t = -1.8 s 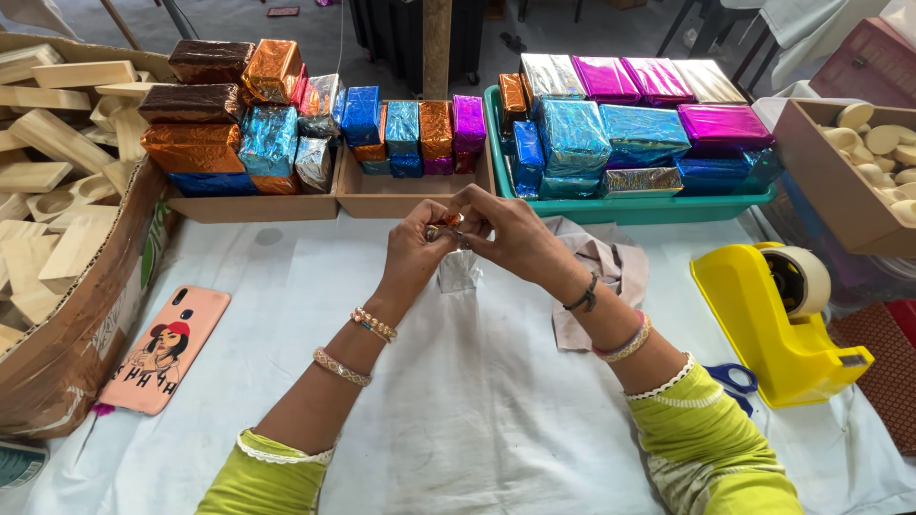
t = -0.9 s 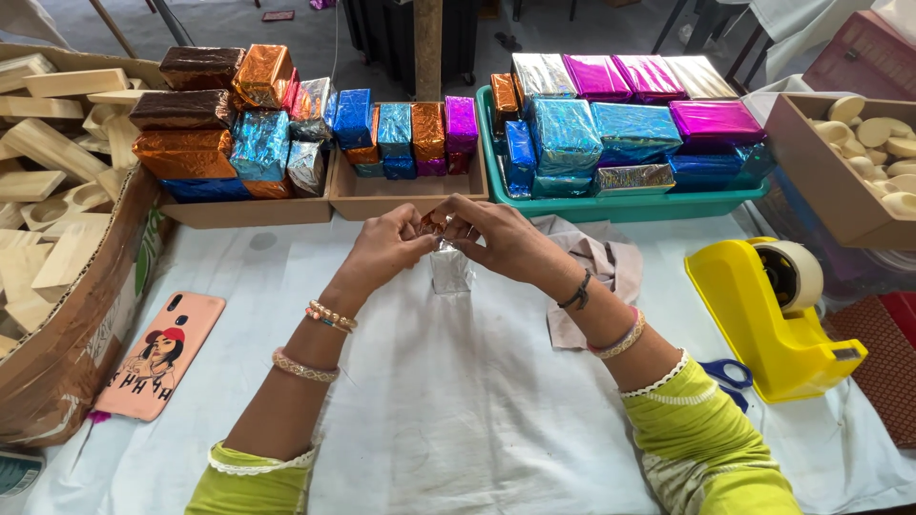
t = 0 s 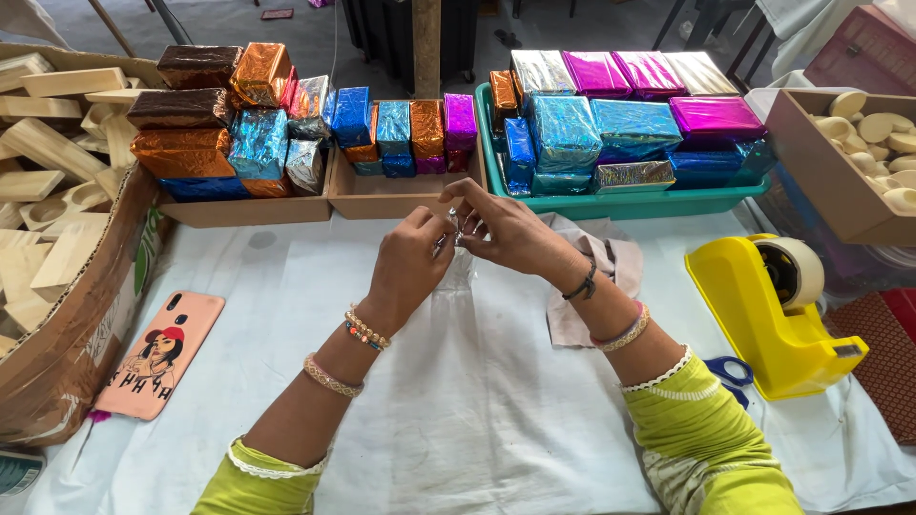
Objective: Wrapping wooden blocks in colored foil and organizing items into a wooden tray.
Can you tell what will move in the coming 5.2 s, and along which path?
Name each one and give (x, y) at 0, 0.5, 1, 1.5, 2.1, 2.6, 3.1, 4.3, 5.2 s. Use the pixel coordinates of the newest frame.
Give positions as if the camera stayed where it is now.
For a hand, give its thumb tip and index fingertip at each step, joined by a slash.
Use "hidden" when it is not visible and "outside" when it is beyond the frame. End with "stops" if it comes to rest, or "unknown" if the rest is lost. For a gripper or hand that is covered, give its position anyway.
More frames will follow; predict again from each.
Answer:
right hand: (460, 240)/(448, 197) (459, 241)/(449, 196) (458, 236)/(454, 204) (458, 237)/(453, 205) (457, 238)/(453, 205) (461, 221)/(455, 195) stops

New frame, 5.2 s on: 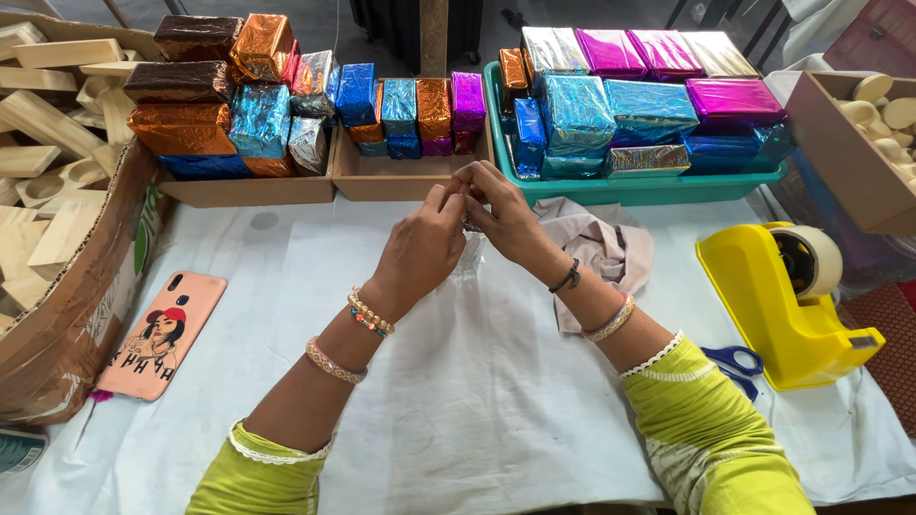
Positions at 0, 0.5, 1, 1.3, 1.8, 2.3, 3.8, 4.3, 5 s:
left hand: (457, 231)/(459, 207) (455, 226)/(455, 209) (457, 224)/(456, 212) (459, 222)/(456, 211) (453, 222)/(453, 214) (448, 226)/(453, 210) (455, 197)/(460, 183) (454, 188)/(461, 180) (442, 220)/(437, 217)
right hand: (463, 200)/(455, 184) (457, 197)/(451, 191) (459, 196)/(453, 193) (458, 197)/(453, 191) (480, 175)/(476, 169) (470, 190)/(472, 175) (464, 221)/(474, 181) (457, 228)/(473, 182) (458, 224)/(467, 199)

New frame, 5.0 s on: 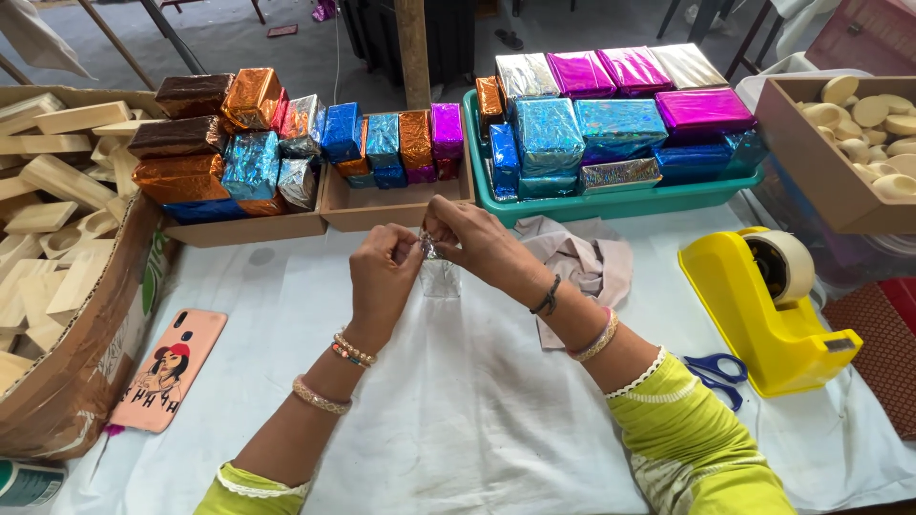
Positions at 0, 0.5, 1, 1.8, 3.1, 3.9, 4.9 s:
left hand: (419, 244)/(414, 241) (430, 258)/(433, 245) (436, 270)/(440, 244) (435, 270)/(436, 246) (428, 262)/(418, 234) (429, 274)/(437, 248) (428, 279)/(440, 252)
right hand: (432, 247)/(438, 223) (430, 245)/(444, 219) (440, 231)/(448, 209) (440, 227)/(438, 209) (431, 259)/(430, 236) (763, 273)/(785, 260) (835, 320)/(845, 314)

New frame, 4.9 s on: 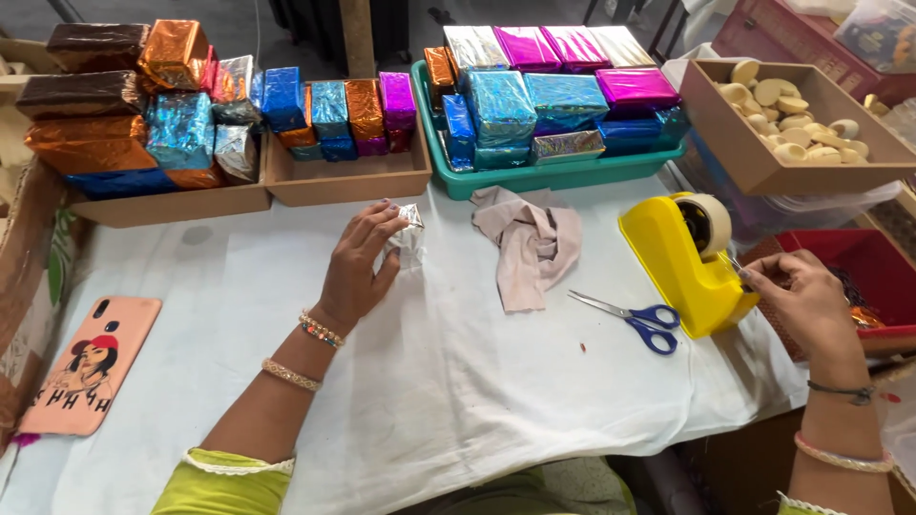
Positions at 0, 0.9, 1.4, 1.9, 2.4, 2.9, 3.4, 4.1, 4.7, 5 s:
silver foil-wrapped block: (408, 236) (406, 237) (407, 237) (407, 233) (408, 231) (406, 232) (403, 239) (409, 235) (379, 201) (390, 181)
strip of clear tape: (736, 266) (745, 264) (739, 268) (759, 285) (750, 318) (545, 229) (397, 211) (404, 216) hidden hidden
left hand: (392, 249)/(405, 221) (390, 251)/(404, 220) (390, 249)/(404, 220) (390, 248)/(404, 218) (392, 244)/(405, 219) (391, 242)/(402, 220) (393, 242)/(400, 226) (397, 240)/(392, 219) (383, 231)/(396, 212) (377, 209)/(350, 178)
right hand: (747, 274)/(754, 270) (760, 273)/(762, 278) (759, 279)/(762, 269) (777, 287)/(798, 290) (756, 325)/(775, 331) (553, 246)/(569, 232) (396, 213)/(410, 192) (412, 206)/(411, 204) (410, 201)/(395, 193) (412, 192)/(407, 177)

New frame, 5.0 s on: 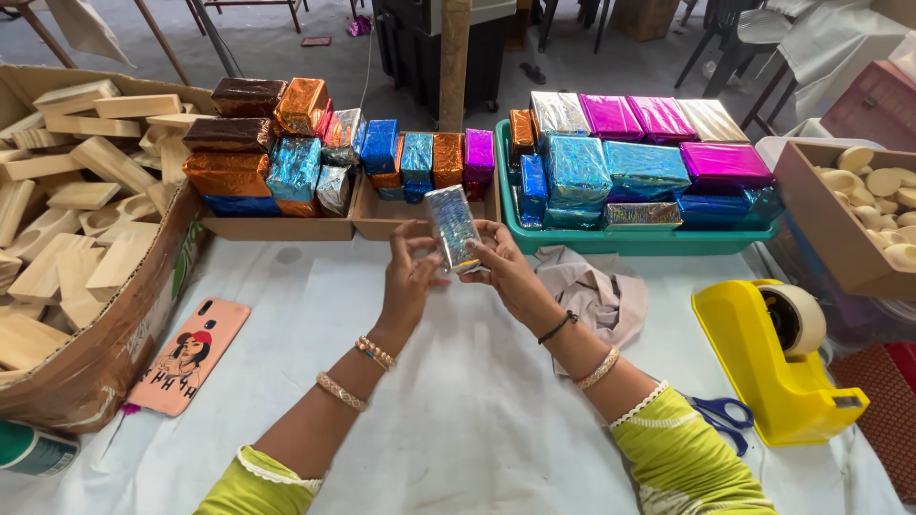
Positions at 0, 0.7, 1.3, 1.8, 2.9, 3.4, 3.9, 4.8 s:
silver foil-wrapped block: (454, 229) (433, 151) (425, 140) (424, 135) (414, 145) stops
pale pink cloth: (597, 302) (597, 302) (597, 302) (597, 302) (597, 302) (597, 302) (597, 302) (463, 328)
wooden two-hole box with swivel lid: hidden hidden hidden hidden hidden (16, 366) outside (482, 255)
left hand: (438, 253)/(418, 222) (420, 160)/(408, 149) (440, 180)/(438, 146) (432, 180)/(435, 141) (187, 178)/(166, 170) (62, 370)/(57, 334) (32, 312)/outside (471, 257)/(463, 242)
right hand: (472, 242)/(470, 226) (479, 249)/(476, 247) (477, 258)/(473, 262) (476, 259)/(473, 265) (464, 290)/(468, 284) (463, 304)/(465, 296) (490, 319)/(488, 298) (476, 301)/(465, 284)

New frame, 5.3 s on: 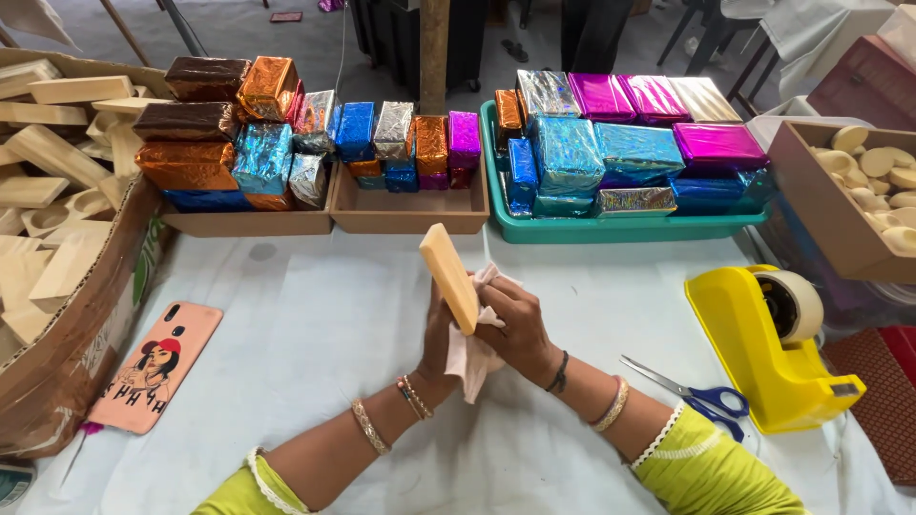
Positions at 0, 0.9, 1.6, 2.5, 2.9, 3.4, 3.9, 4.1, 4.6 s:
pale pink cloth: (475, 336) (464, 294) (487, 262) (524, 284) (559, 270) stops
wooden two-hole box with swivel lid: (455, 293) (440, 295) (481, 365) (439, 294) (443, 291) (462, 304) (464, 304) (453, 302) (453, 302)
left hand: (445, 290)/(462, 273) (424, 262)/(450, 256) (498, 321)/(508, 303) (412, 253)/(432, 255) (373, 251)/(395, 244) (405, 246)/(411, 243) (428, 259)/(434, 257) (436, 266)/(442, 264) (440, 269)/(444, 265)
right hand: (463, 317)/(470, 291) (471, 289)/(485, 276) (494, 262)/(497, 225) (500, 270)/(506, 237) (463, 327)/(461, 273) (542, 251)/(540, 248) (845, 111)/(861, 99) (847, 167)/(862, 133) (844, 166)/(831, 163)

